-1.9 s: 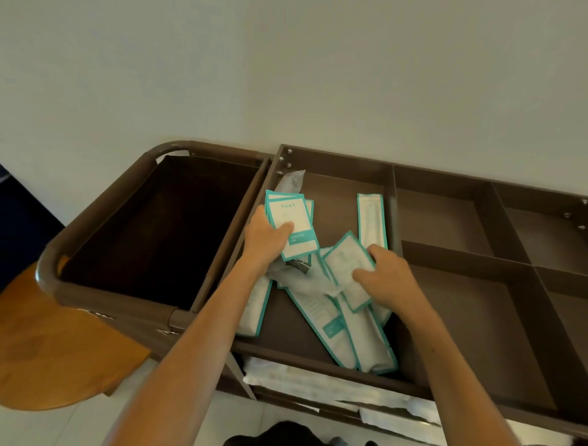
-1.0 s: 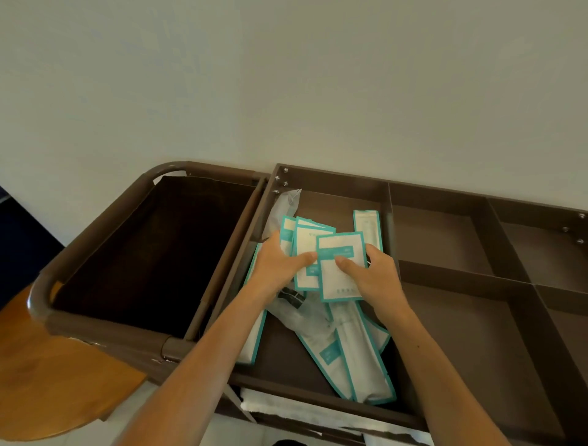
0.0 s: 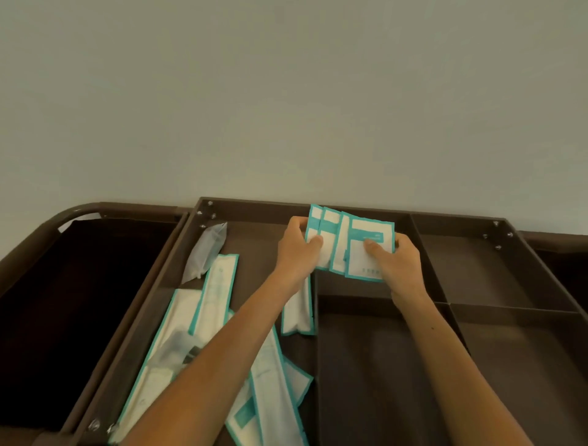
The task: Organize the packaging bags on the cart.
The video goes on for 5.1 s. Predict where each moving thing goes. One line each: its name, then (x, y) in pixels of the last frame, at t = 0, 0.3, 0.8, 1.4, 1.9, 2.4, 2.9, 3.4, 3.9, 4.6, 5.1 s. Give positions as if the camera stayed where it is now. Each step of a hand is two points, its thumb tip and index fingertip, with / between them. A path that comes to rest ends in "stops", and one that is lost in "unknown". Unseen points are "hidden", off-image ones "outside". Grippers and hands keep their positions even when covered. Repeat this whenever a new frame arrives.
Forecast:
stack of small white and teal sachets: (329, 239) (346, 243) stops
small white and teal sachet: (370, 248) (374, 251) (382, 252) (380, 245) (390, 249) stops
translucent pouch with black label: (205, 251) (205, 251) (205, 251) (205, 251) (205, 251) (205, 251) (205, 251) (204, 257) (253, 267) (253, 283) (267, 265)
translucent pouch with black label: (178, 353) (178, 353) (178, 353) (178, 353) (178, 353) (178, 353) (178, 353) (198, 362) (206, 304) (215, 303) (231, 266)
left hand: (314, 233)/(313, 222) (340, 240)/(332, 221) (351, 265)/(348, 245) (356, 259)/(349, 238) (281, 236)/(280, 229) (199, 288)/(201, 280) (197, 294)/(198, 278) (199, 350)/(198, 345) (186, 288)/(184, 287) (216, 303)/(209, 288) (227, 265)/(226, 266)
right hand: (367, 238)/(380, 232) (374, 240)/(387, 236) (371, 271)/(376, 241) (367, 262)/(373, 236) (315, 243)/(310, 237) (237, 291)/(237, 290) (217, 276)/(209, 257) (212, 261)/(210, 262) (261, 237)/(260, 240) (243, 293)/(253, 285) (271, 267)/(270, 268)

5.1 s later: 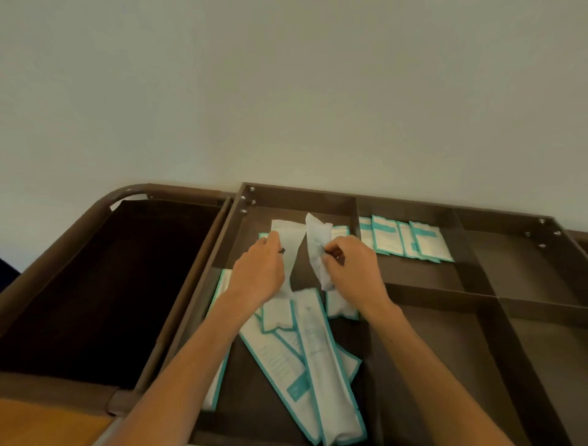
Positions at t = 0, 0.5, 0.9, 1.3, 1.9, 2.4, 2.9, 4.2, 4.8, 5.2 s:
translucent pouch with black label: (319, 249) (480, 236) (531, 254) (519, 265) stops
translucent pouch with black label: (287, 248) (460, 237) (518, 255) (505, 269) (500, 270) stops
long white and teal packet: (341, 296) (341, 296) (341, 296) (341, 296) (341, 296) (341, 296) (320, 268) (309, 299) (321, 282) (311, 296)
long white and teal packet: (327, 366) (327, 366) (327, 366) (327, 366) (327, 366) (327, 366) (327, 366) (327, 366) (311, 333) (311, 336)
long white and teal packet: (277, 306) (277, 306) (277, 306) (277, 306) (277, 306) (277, 306) (278, 289) (285, 283) (289, 276) (285, 266)
long white and teal packet: (219, 336) (219, 336) (219, 336) (219, 336) (219, 336) (219, 336) (219, 336) (250, 304) (265, 294) (260, 288)
left hand: (280, 247)/(278, 248) (449, 229)/(446, 229) (516, 262)/(501, 234) (513, 275)/(497, 257) (463, 243)/(456, 239) (294, 264)/(294, 261) (264, 272)/(259, 259) (277, 271)/(252, 237) (294, 286)/(279, 259) (287, 288)/(271, 261)
right hand: (323, 251)/(322, 252) (486, 237)/(486, 236) (539, 252)/(534, 250) (523, 270)/(521, 261) (469, 242)/(465, 240) (336, 256)/(328, 247) (319, 281)/(313, 269) (303, 334)/(314, 287) (301, 294)/(325, 260) (303, 310)/(322, 274)

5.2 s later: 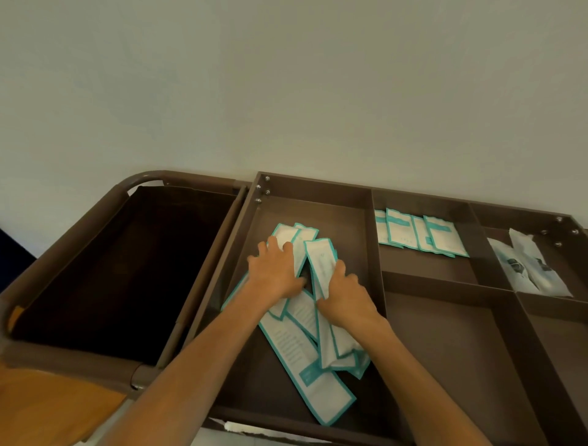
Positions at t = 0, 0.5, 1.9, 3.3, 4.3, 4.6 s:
long white and teal packet: (328, 283) (329, 263) (350, 254) (478, 349) (494, 352) (494, 354)
long white and teal packet: (327, 322) (315, 286) (338, 266) (478, 376) (462, 361) (465, 362)
long white and teal packet: (302, 253) (282, 254) (316, 243) (455, 345) (436, 361) (435, 361)
long white and teal packet: (282, 271) (266, 283) (301, 279) (420, 361) (396, 343) (394, 343)
left hand: (303, 275)/(288, 248) (272, 247)/(273, 236) (316, 245)/(304, 230) (448, 345)/(436, 305) (450, 384)/(429, 327) (449, 384)/(428, 329)
right hand: (320, 297)/(338, 263) (319, 267)/(331, 253) (344, 257)/(357, 229) (479, 362)/(488, 334) (455, 375)/(457, 333) (452, 373)/(459, 338)

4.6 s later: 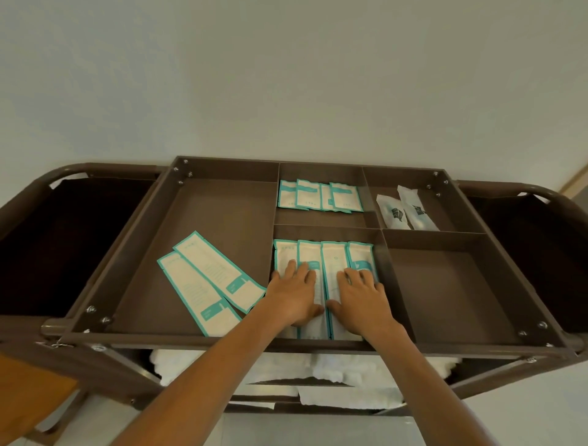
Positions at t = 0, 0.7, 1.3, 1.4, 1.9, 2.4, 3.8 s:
long white and teal packet: (312, 288) (300, 282) stops
flat wide white and teal packet: (198, 292) (198, 292) (177, 287) (183, 287) (189, 277) (279, 236) (428, 294)
flat wide white and teal packet: (220, 271) (220, 271) (219, 274) (218, 271) (215, 260) (310, 230) (461, 296)
left hand: (324, 303)/(314, 267) (198, 268)/(192, 257) (198, 271)/(173, 250) (201, 272)/(175, 252) (183, 262)/(185, 249) (272, 224)/(274, 206) (425, 299)/(416, 276)
right hand: (326, 295)/(337, 270) (235, 255)/(231, 243) (201, 270)/(225, 244) (199, 271)/(223, 248) (215, 250)/(216, 227) (316, 224)/(310, 207) (453, 290)/(447, 266)

